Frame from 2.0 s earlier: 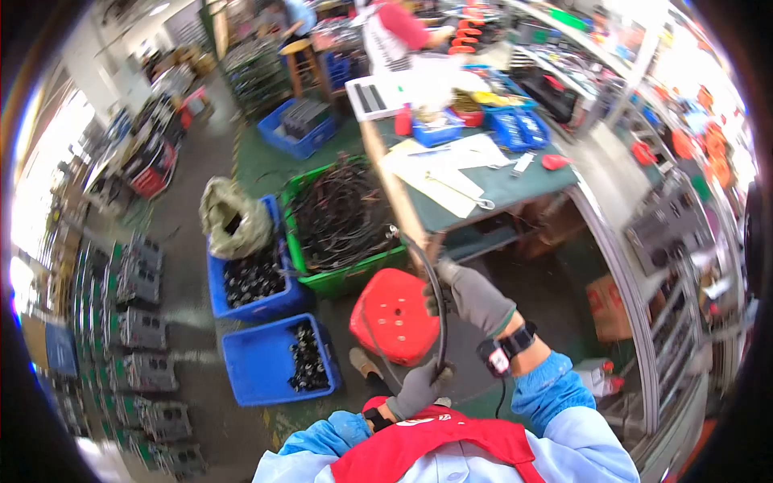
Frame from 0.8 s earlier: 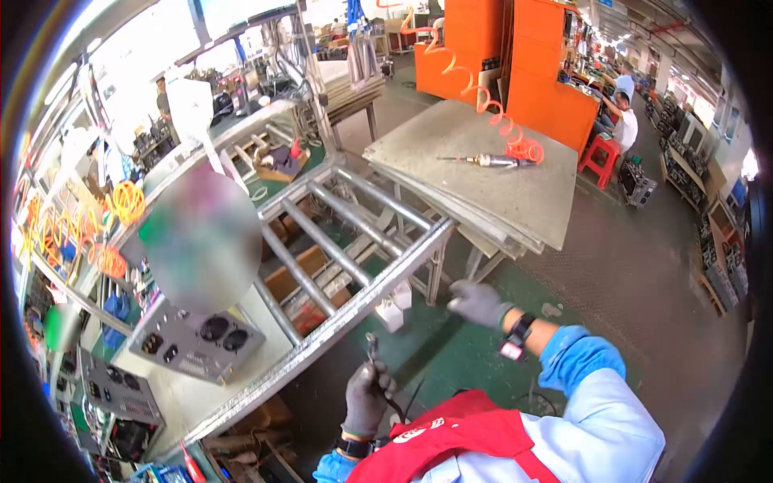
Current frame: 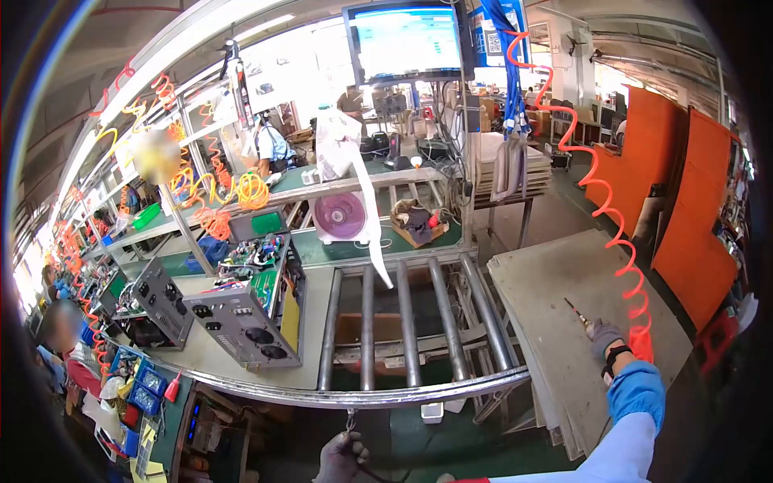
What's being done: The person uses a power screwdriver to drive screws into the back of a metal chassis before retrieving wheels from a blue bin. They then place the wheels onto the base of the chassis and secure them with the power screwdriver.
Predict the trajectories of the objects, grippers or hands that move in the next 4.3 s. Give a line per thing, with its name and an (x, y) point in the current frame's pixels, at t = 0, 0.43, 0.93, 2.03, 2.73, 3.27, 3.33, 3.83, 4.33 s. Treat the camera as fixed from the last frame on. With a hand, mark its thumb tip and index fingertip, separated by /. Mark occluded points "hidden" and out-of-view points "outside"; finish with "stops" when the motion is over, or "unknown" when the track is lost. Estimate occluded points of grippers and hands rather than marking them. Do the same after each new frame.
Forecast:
black power cable with ring terminals: (360, 465) outside outside (200, 378) (192, 367) (182, 343) (182, 344) (184, 349) (195, 365)
pneumatic screwdriver with orange coiled hose: (600, 336) (402, 471) (242, 475) (195, 385) (187, 375) (180, 368) (179, 369) (186, 379) (185, 391)
left hand: (344, 432)/(358, 437) (321, 476)/(331, 477) outside (198, 370)/(210, 374) (191, 354)/(201, 357) (179, 347)/(192, 348) (179, 347)/(193, 347) (181, 348)/(197, 349) (188, 326)/(196, 326)
right hand: (593, 344)/(600, 322) (386, 441)/(385, 453) (240, 458)/(234, 467) (190, 377)/(202, 373) (182, 364)/(195, 358) (187, 350)/(179, 358) (185, 350)/(179, 358) (184, 362)/(190, 366) (179, 383)/(193, 379)

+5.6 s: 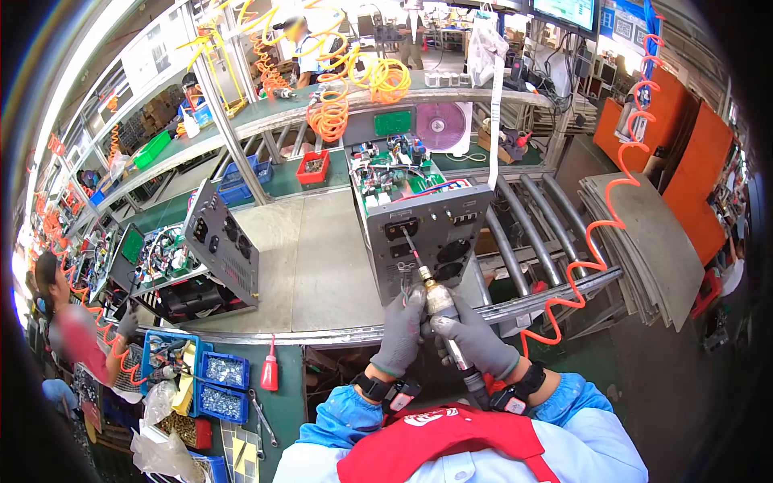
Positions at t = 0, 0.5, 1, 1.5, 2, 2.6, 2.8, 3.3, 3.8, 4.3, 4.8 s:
black power cable with ring terminals: (407, 290) (409, 287) (408, 295) (379, 323) (392, 336) (391, 337) (392, 340) (393, 343) (402, 345) (437, 310) (423, 286)
pneumatic screwdriver with orange coiled hose: (449, 328) (456, 325) (454, 329) (466, 362) (448, 332) (446, 329) (445, 336) (451, 369) (462, 361) (468, 325) (472, 322)
left hand: (419, 290)/(428, 295) (424, 291)/(437, 289) (420, 294)/(436, 291) (358, 264)/(368, 273) (368, 283)/(386, 293) (367, 285)/(385, 288) (364, 285)/(381, 281) (371, 283)/(386, 282) (388, 282)/(401, 283) (405, 241)/(418, 251) (410, 254)/(418, 253)
right hand: (436, 320)/(434, 300) (464, 290)/(430, 313) (457, 298)/(434, 320) (460, 362)/(447, 348) (435, 319)/(427, 309) (444, 298)/(426, 323) (439, 311)/(426, 324) (442, 374)/(429, 342) (455, 360)/(441, 340) (460, 316)/(448, 304) (472, 294)/(450, 316)

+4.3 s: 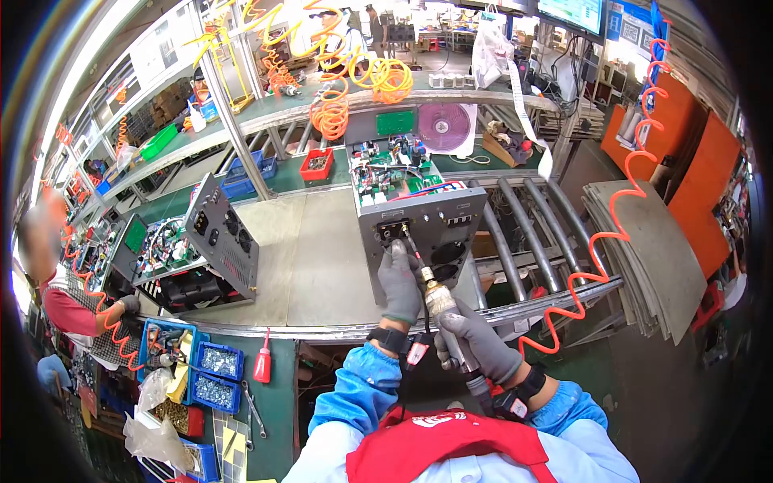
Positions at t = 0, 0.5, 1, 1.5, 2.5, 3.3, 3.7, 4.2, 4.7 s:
black power cable with ring terminals: (425, 312) (413, 286) (416, 294) stops
pneumatic screwdriver with orange coiled hose: (453, 328) (457, 325) (451, 331) (446, 335) (441, 379) (442, 389) (445, 388) (466, 362) (463, 341)
left hand: (396, 241)/(409, 251) (402, 254)/(410, 254) (447, 368)/(453, 366) (446, 367)/(447, 363) (367, 327)/(378, 322) (364, 309)/(377, 306) (370, 307)/(383, 306) (381, 270)/(393, 279) (398, 247)/(400, 262)
right hand: (445, 319)/(435, 306) (459, 297)/(436, 319) (454, 303)/(432, 326) (442, 304)/(427, 323) (429, 387)/(422, 359) (434, 401)/(427, 368) (434, 396)/(428, 368) (460, 354)/(448, 345) (451, 334)/(442, 319)

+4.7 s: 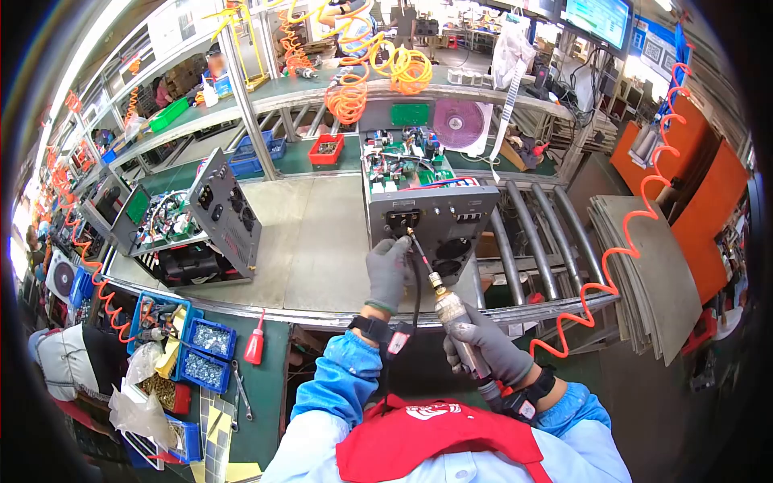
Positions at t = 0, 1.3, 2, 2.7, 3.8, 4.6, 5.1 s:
pneumatic screwdriver with orange coiled hose: (464, 338) (405, 320) (430, 379) (458, 406) (519, 358) (463, 330) (438, 327)
left hand: (406, 237)/(406, 253) (402, 235)/(403, 248) (383, 307)/(384, 297) (383, 309)/(390, 307) (403, 238)/(408, 246) (402, 234)/(403, 239) (398, 234)/(403, 242)
right hand: (453, 329)/(445, 313) (423, 300)/(413, 310) (414, 372)/(414, 353) (427, 406)/(424, 381) (475, 363)/(466, 335) (445, 328)/(436, 309) (434, 302)/(422, 310)

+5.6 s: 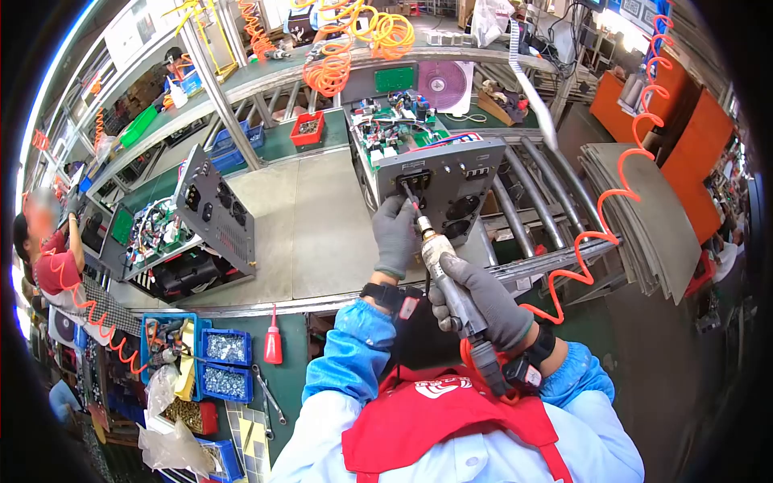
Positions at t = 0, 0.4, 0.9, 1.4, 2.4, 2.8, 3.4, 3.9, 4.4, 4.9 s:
black power cable with ring terminals: (426, 268) (427, 248) (427, 248) (427, 248) (427, 248) hidden hidden hidden hidden hidden
pneumatic screwdriver with orange coiled hose: (455, 290) (493, 304) (658, 259) (655, 226) (656, 211) stops
grey metal chassis with circuit boards: (425, 169) (425, 169) (442, 188) (446, 196) (455, 168) (464, 187) (463, 199) (455, 179) (454, 179) (449, 227)
flat grey pallet board: (376, 232) (376, 232) (376, 232) (376, 232) (447, 218) (433, 212) (422, 200) (419, 207) (468, 129) (468, 129)
left hand: (414, 198)/(417, 208) (393, 194)/(382, 190) (412, 162)/(399, 156) (416, 156)/(396, 155) (359, 100)/(358, 107) (342, 81)/(344, 77) (333, 70)/(326, 62) (375, 166)/(368, 158) (364, 195)/(364, 191) (366, 271)/(362, 264)
right hand: (447, 259)/(433, 272) (471, 313)/(468, 286) (642, 239)/(644, 224) (646, 209)/(647, 202) (507, 254)/(503, 257) (502, 258)/(507, 259) (498, 252)/(504, 253) (501, 255)/(507, 259) (504, 240)/(514, 250) (524, 265)/(523, 260)

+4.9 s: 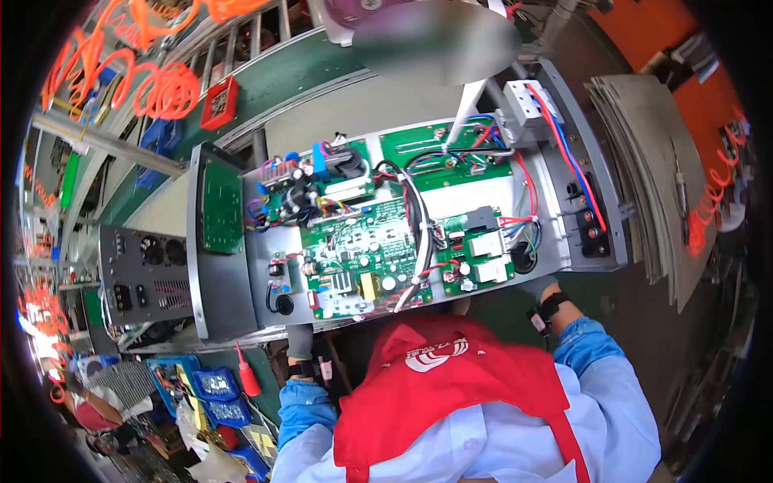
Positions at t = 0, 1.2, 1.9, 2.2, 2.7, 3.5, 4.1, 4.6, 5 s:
grey metal chassis with circuit boards: (405, 223) (406, 226) (414, 237) (407, 273) (427, 334) hidden hidden hidden hidden
left hand: (308, 308)/(303, 297) (280, 297)/(285, 300) (316, 315)/(310, 317) (317, 317)/(312, 320) (370, 405)/(363, 402) (523, 462)/(527, 456) (525, 475)/(527, 473) outside outside
right hand: (505, 273)/(506, 260) (543, 275)/(542, 273) (560, 211)/(547, 213) (557, 209)/(537, 211) (522, 319)/(514, 298) (394, 434)/(392, 432) outside outside outside

